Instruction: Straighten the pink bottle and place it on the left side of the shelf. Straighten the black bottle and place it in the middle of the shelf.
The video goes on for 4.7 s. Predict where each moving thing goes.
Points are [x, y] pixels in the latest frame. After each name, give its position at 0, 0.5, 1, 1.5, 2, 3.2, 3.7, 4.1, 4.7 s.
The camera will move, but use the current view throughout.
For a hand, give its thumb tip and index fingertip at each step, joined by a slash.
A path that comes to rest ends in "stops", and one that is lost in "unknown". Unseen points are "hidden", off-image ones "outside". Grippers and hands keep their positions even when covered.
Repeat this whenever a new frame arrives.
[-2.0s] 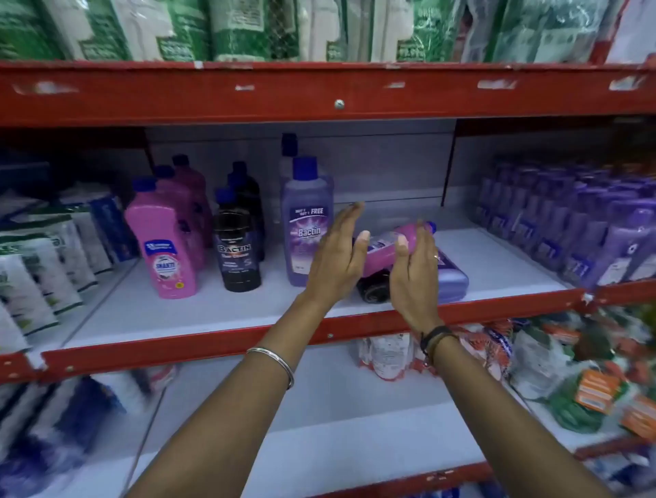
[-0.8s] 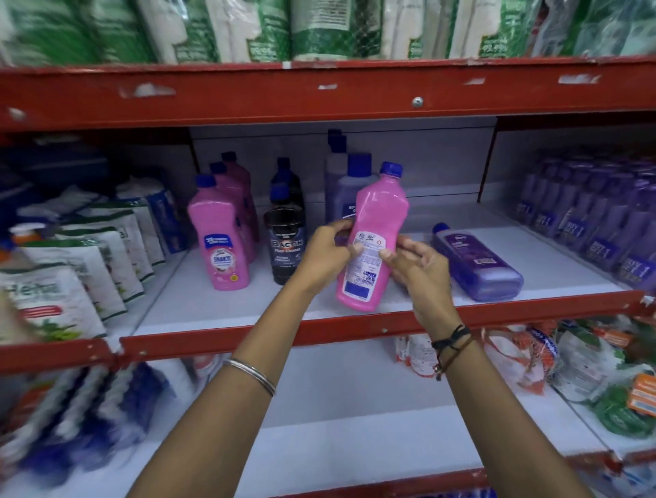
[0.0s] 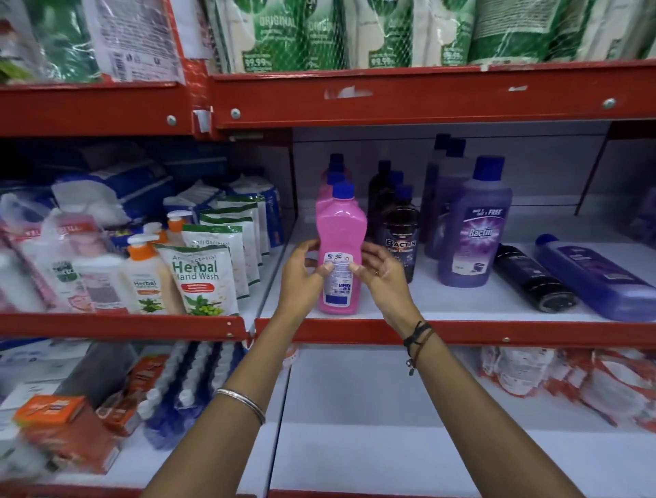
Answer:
black bottle with blue cap: [533, 278] [533, 278] [533, 278] [533, 278] [533, 278] [502, 245] [405, 255] stops
left hand: [331, 260]/[321, 241] [322, 267]/[324, 250] [329, 266]/[314, 249] [365, 250]/[350, 228] [513, 261]/[504, 248] [486, 275]/[479, 233] [397, 286]/[391, 249] [387, 279]/[389, 262] [395, 285]/[385, 247]
right hand: [349, 266]/[357, 246] [351, 267]/[346, 259] [343, 273]/[345, 259] [412, 245]/[401, 245] [553, 251]/[541, 247] [511, 258]/[523, 243] [412, 271]/[420, 250] [419, 272]/[424, 268] [412, 276]/[413, 264]

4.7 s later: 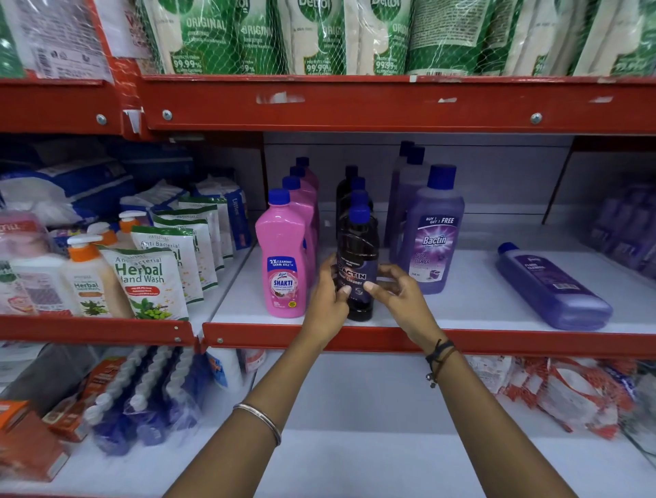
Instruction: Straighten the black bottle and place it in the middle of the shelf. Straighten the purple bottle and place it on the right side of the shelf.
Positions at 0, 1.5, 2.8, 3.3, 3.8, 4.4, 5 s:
purple bottle with blue cap: [554, 286] [543, 287] [442, 256] [444, 256] [443, 253] [452, 257] [454, 261]
left hand: [348, 291]/[339, 253] [535, 285]/[513, 274] [431, 282]/[417, 248] [456, 293]/[414, 254] [413, 282]/[409, 260] [435, 275]/[423, 246] [401, 282]/[381, 251]
right hand: [364, 283]/[368, 270] [564, 274]/[567, 290] [453, 282]/[474, 266] [463, 274]/[450, 268] [469, 266]/[459, 260] [502, 269]/[473, 261] [511, 298]/[494, 274]

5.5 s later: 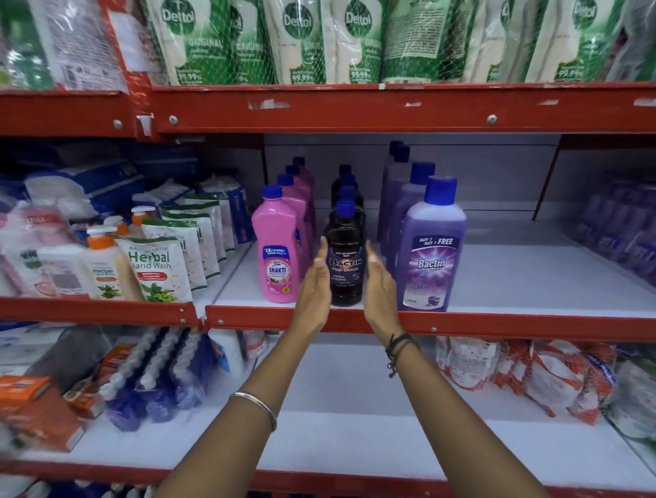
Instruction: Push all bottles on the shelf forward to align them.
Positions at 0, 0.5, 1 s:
left hand: [324, 257]/[325, 234] [316, 270]/[325, 244] [235, 252]/[243, 236]
right hand: [369, 255]/[363, 239] [373, 272]/[369, 250] [296, 263]/[297, 246]

